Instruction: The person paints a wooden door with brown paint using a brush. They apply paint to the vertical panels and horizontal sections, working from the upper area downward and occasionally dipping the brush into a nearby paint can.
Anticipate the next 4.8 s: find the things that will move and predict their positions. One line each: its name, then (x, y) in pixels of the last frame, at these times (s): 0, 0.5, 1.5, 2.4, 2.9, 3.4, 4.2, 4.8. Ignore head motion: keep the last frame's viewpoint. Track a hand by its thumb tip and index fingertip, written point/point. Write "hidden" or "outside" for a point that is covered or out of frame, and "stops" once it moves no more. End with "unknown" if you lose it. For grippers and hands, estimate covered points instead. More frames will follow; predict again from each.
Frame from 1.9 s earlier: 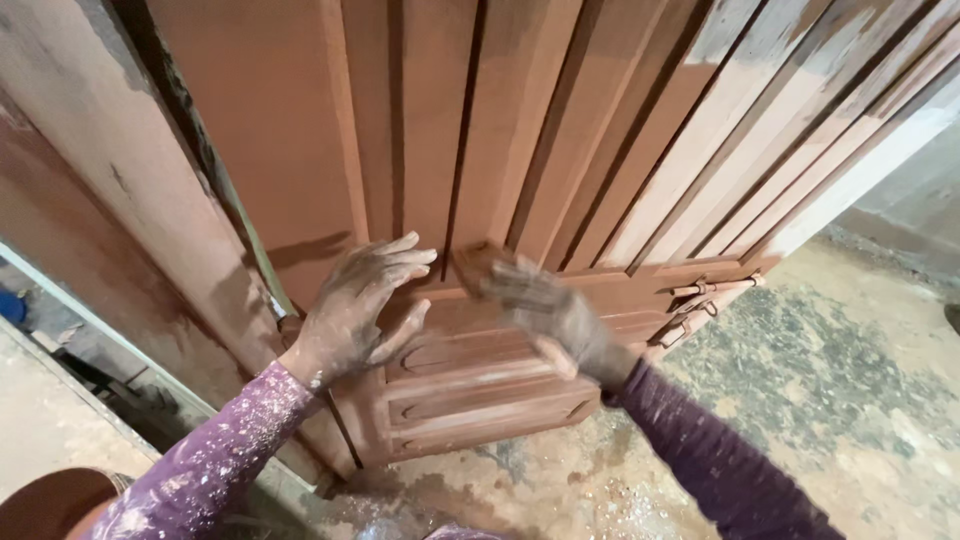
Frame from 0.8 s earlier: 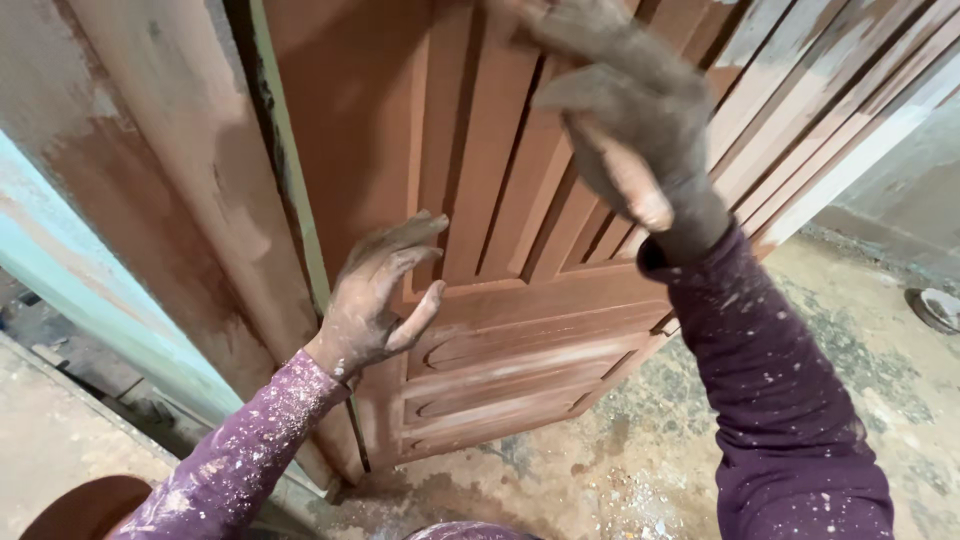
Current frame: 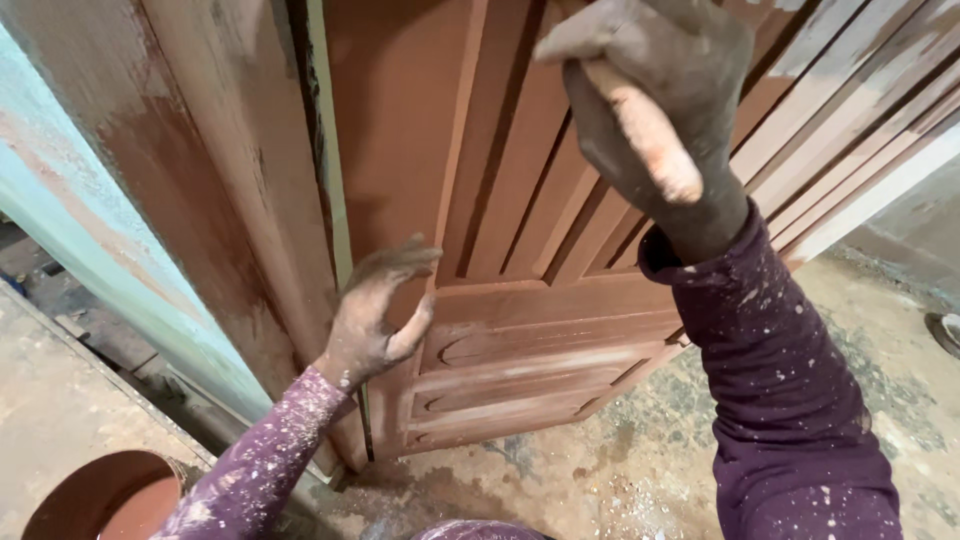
wooden-handled paintbrush: (603, 75) (556, 274) (821, 151) (792, 146) (835, 119) (872, 110) (844, 154) (810, 197)
left hand: (426, 298)/(428, 267) (413, 307)/(415, 283) (609, 303)/(622, 285) (668, 296)/(674, 271) (695, 302)/(706, 275) (696, 311)/(703, 281) (661, 327)/(660, 296) (628, 339)/(624, 310)
right hand: (578, 65)/(565, 76) (592, 332)/(528, 291) (782, 180)/(781, 179) (785, 160)/(768, 173) (812, 155)/(807, 155) (845, 134)/(840, 141) (832, 145)/(819, 144) (791, 219)/(776, 219)

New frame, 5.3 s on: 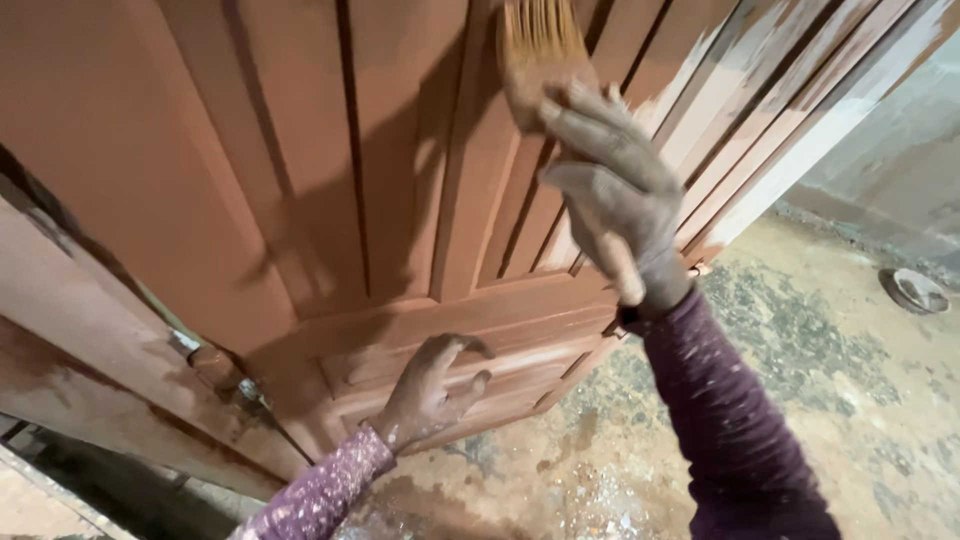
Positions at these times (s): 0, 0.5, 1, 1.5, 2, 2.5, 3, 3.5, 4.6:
wooden-handled paintbrush: (570, 132) (430, 335) (397, 339) (393, 430) (406, 432) (417, 381) (477, 379) (510, 373) (552, 363)
left hand: (483, 382)/(481, 354) (427, 423)/(430, 414) (398, 453)/(406, 450) (420, 495)/(421, 517) (427, 516)/(408, 485) (331, 492)/(322, 467) (253, 485)/(239, 464) (270, 480)/(258, 458) (167, 454)/(131, 435)
right hand: (558, 201)/(547, 189) (462, 385)/(424, 365) (413, 393)/(394, 358) (394, 470)/(379, 443) (402, 472)/(389, 458) (405, 408)/(394, 403) (454, 403)/(453, 383) (489, 393)/(473, 381) (538, 375)/(521, 367)

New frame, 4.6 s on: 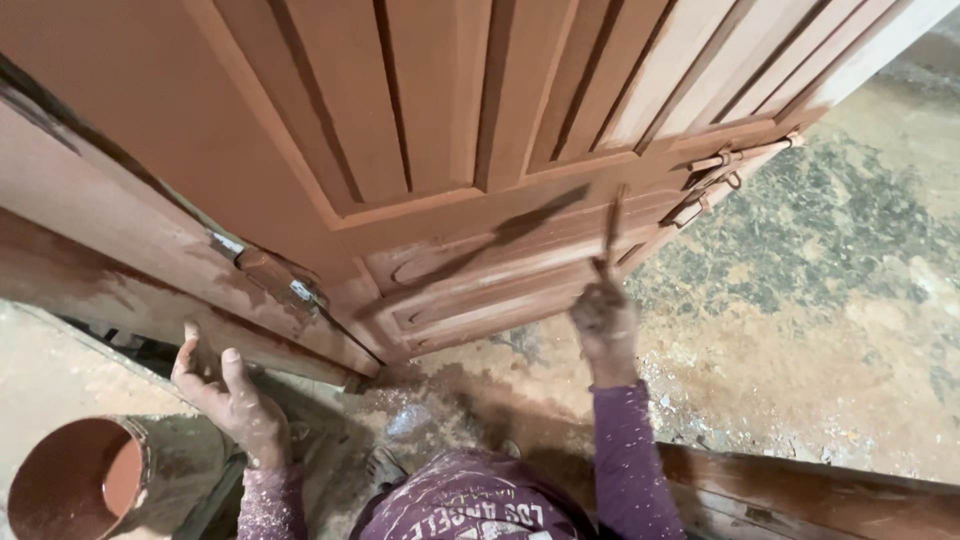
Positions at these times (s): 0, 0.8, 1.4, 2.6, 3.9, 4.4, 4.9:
wooden-handled paintbrush: (609, 255) (474, 277) (492, 279) (565, 249) (385, 305) (354, 311) (390, 302)
left hand: (234, 351)/(198, 335) (317, 379)/(290, 340) (273, 370)/(249, 337) (417, 323)/(353, 317) (272, 362)/(224, 344) (275, 369)/(227, 348) (317, 345)/(278, 328)
right hand: (594, 268)/(574, 260) (471, 301)/(460, 295) (473, 318)/(462, 314) (579, 271)/(567, 272) (442, 332)/(442, 338) (400, 339)/(386, 338) (435, 326)/(427, 331)

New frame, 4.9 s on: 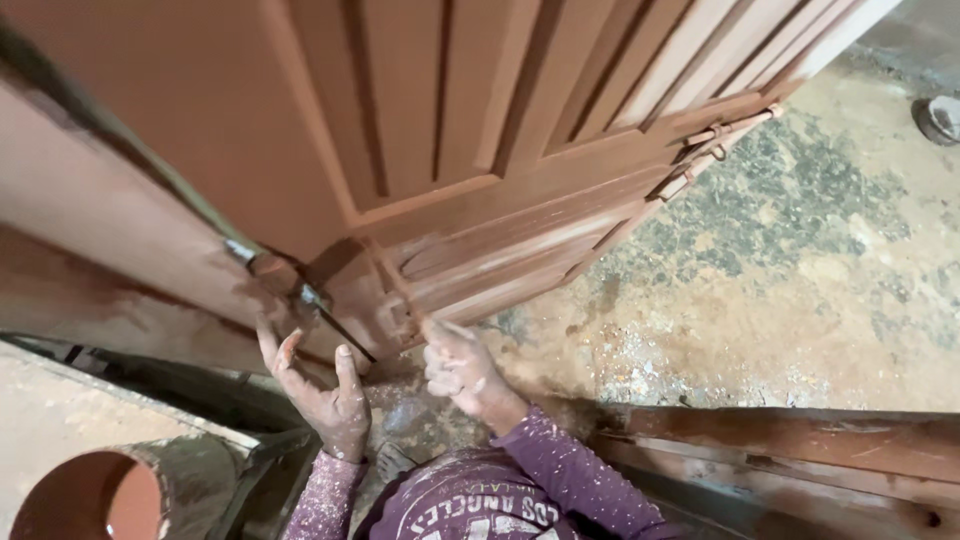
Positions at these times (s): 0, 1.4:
wooden-handled paintbrush: (405, 297) (573, 235)
left hand: (343, 348)/(301, 335) (441, 323)/(399, 309)
right hand: (453, 317)/(445, 323) (586, 267)/(573, 270)

